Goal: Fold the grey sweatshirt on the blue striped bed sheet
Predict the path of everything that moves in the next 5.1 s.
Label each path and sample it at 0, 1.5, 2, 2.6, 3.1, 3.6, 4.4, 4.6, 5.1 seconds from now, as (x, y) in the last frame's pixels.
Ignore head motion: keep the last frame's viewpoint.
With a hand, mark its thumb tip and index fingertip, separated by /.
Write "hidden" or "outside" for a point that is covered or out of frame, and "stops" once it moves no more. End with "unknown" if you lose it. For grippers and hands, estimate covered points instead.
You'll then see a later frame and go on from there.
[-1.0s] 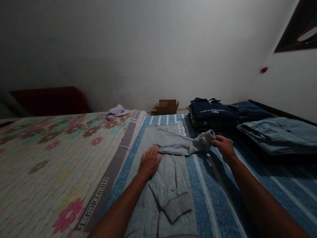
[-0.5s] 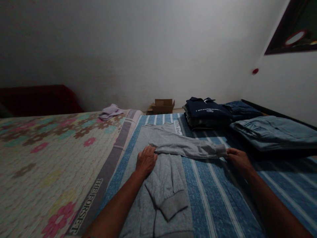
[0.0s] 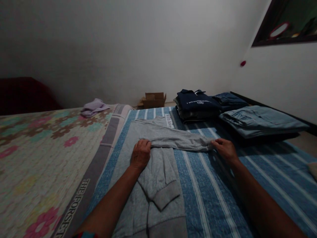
grey sweatshirt: (155, 167) (154, 167) (156, 168) (153, 166) (153, 164) (150, 165) (148, 168) (148, 168) (147, 166)
left hand: (149, 147)/(152, 145) (157, 145)/(157, 144) (160, 144)/(162, 145) (165, 144)/(166, 142) (167, 143)/(169, 142) (169, 144)/(170, 143) (171, 148)/(171, 147) (171, 149)/(171, 147) (172, 151)/(172, 150)
right hand: (212, 141)/(212, 145) (211, 149)/(210, 148) (210, 147)/(211, 149) (214, 148)/(217, 148) (214, 143)/(214, 146) (215, 143)/(215, 144) (212, 142)/(215, 147) (213, 144)/(216, 150) (201, 134)/(204, 138)

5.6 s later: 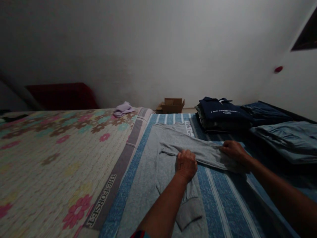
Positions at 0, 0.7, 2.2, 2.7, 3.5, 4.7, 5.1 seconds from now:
grey sweatshirt: (166, 172) (167, 171) (173, 165) (176, 165) stops
left hand: (195, 160)/(194, 160) (193, 161)/(194, 162) (172, 155)/(173, 154) (172, 155)/(173, 155) (172, 156)/(173, 156) (174, 155)/(169, 145) (175, 155)/(170, 146)

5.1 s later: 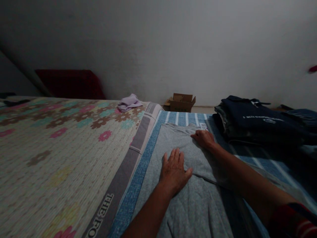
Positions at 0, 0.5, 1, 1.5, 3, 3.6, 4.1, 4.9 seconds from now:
grey sweatshirt: (192, 182) (188, 183) (187, 184) (186, 184) (183, 179) stops
left hand: (191, 168)/(183, 153) (191, 169)/(183, 153) (190, 169)/(181, 151) (198, 155)/(186, 143) (215, 158)/(203, 147) unknown
right hand: (193, 134)/(196, 137) (191, 165)/(188, 157) (199, 176)/(201, 158) (204, 188)/(206, 166) (212, 192)/(216, 173) (216, 193)/(222, 176) (221, 197)/(228, 178) (229, 200)/(233, 182)

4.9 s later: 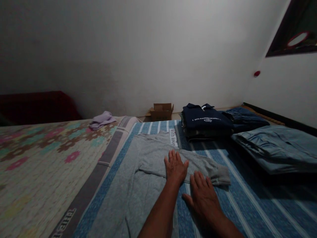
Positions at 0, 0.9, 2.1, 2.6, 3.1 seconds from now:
right hand: (186, 194)/(190, 177) (190, 153)/(191, 154) (181, 150)/(184, 152) (189, 154)/(196, 155) (200, 159)/(205, 159)

